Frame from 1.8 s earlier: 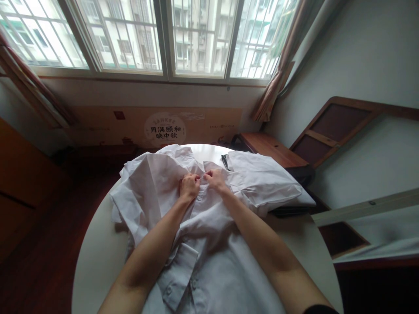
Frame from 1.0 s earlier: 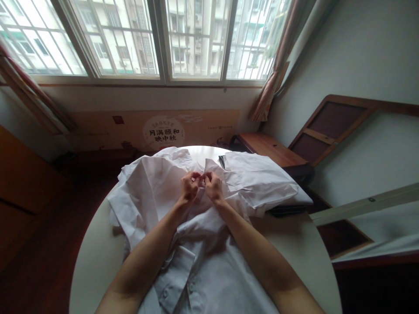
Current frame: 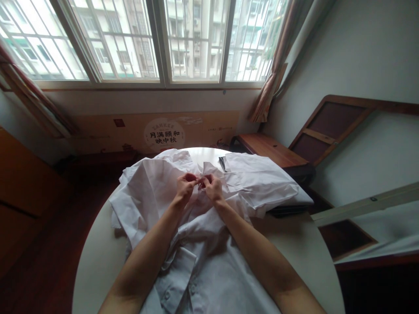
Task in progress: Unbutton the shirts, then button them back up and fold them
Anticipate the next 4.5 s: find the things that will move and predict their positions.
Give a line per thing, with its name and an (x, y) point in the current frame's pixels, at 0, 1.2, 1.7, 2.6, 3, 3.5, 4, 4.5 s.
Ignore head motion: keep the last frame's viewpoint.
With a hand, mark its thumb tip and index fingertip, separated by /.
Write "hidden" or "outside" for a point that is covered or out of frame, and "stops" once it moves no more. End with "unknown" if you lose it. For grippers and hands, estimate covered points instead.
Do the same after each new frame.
white button-up shirt: (198, 225) (199, 225) (204, 224) (207, 218) (206, 223) (202, 220) stops
left hand: (202, 180)/(198, 180) (190, 172)/(183, 175) (175, 160)/(168, 168) (186, 159)/(183, 157) (200, 198)/(194, 193) (194, 185)/(195, 185) (198, 181)/(199, 182) (198, 179)/(199, 180)
right hand: (203, 177)/(200, 179) (209, 174)/(207, 175) (236, 188)/(242, 177) (237, 151)/(238, 148) (207, 196)/(205, 187) (199, 183)/(198, 184) (200, 181)/(198, 182) (202, 179)/(199, 179)

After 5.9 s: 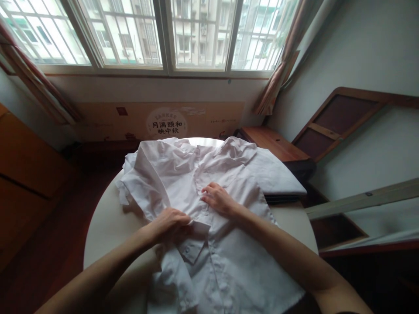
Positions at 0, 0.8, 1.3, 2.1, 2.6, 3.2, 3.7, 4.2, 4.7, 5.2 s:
white button-up shirt: (203, 212) (202, 214) (205, 211) (203, 212) (198, 199) stops
left hand: (191, 228)/(182, 232) (196, 192)/(198, 193) unknown
right hand: (203, 198)/(202, 194) (201, 190)/(201, 192) (202, 185)/(201, 187) (203, 178)/(204, 182) (209, 155)/(208, 157) (196, 183)/(196, 184) (198, 182)/(197, 184) (202, 174)/(203, 180) (208, 162)/(209, 167) (205, 186)/(204, 184)

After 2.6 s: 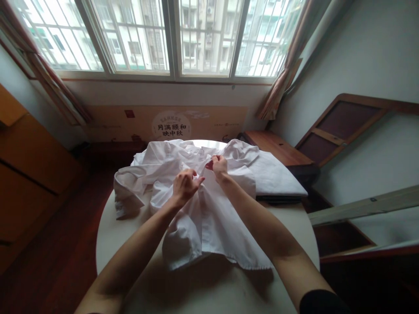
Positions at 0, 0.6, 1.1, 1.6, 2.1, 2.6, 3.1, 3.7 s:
left hand: (196, 174)/(195, 172) (201, 180)/(199, 181) (201, 180)/(201, 180) (196, 177)/(195, 173) (206, 187)/(204, 186) (206, 186)/(203, 186) (206, 187)/(203, 187) (206, 188)/(212, 185)
right hand: (213, 154)/(212, 157) (201, 180)/(200, 181) (202, 180)/(202, 182) (206, 172)/(207, 178) (212, 161)/(213, 165) (209, 183)/(208, 181) (207, 186)/(205, 187) (209, 185)/(204, 185)

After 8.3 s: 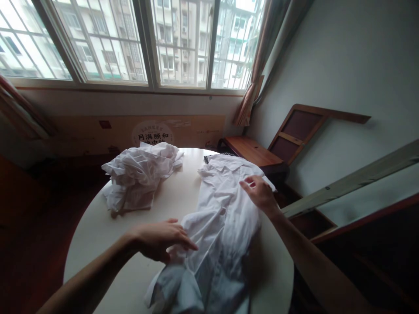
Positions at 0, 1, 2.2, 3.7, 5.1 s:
white button-up shirt: (219, 222) (194, 229) (193, 222) stops
left hand: (175, 260)/(193, 249) (107, 210)/(104, 207) (182, 184)/(180, 183) (184, 177)/(186, 177) (185, 178)/(184, 175)

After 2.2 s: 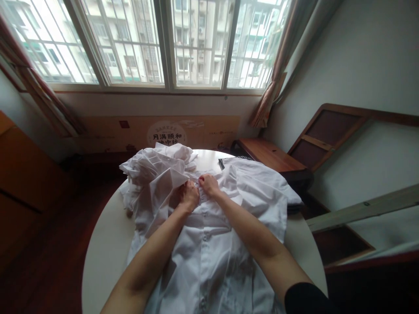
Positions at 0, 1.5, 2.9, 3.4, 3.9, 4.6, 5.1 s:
left hand: (196, 188)/(194, 186) (199, 181)/(200, 181) (200, 182)/(198, 179) (197, 184)/(199, 183) (201, 184)/(202, 183) (199, 181)/(197, 182) (197, 182)/(197, 184)

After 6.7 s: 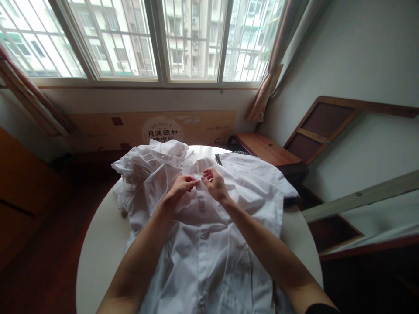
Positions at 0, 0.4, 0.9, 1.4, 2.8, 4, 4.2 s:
right hand: (202, 176)/(203, 173) (200, 183)/(199, 184) (202, 182)/(200, 184) (202, 182)/(200, 183) (201, 166)/(201, 165) (197, 186)/(195, 186) (197, 186)/(196, 185)

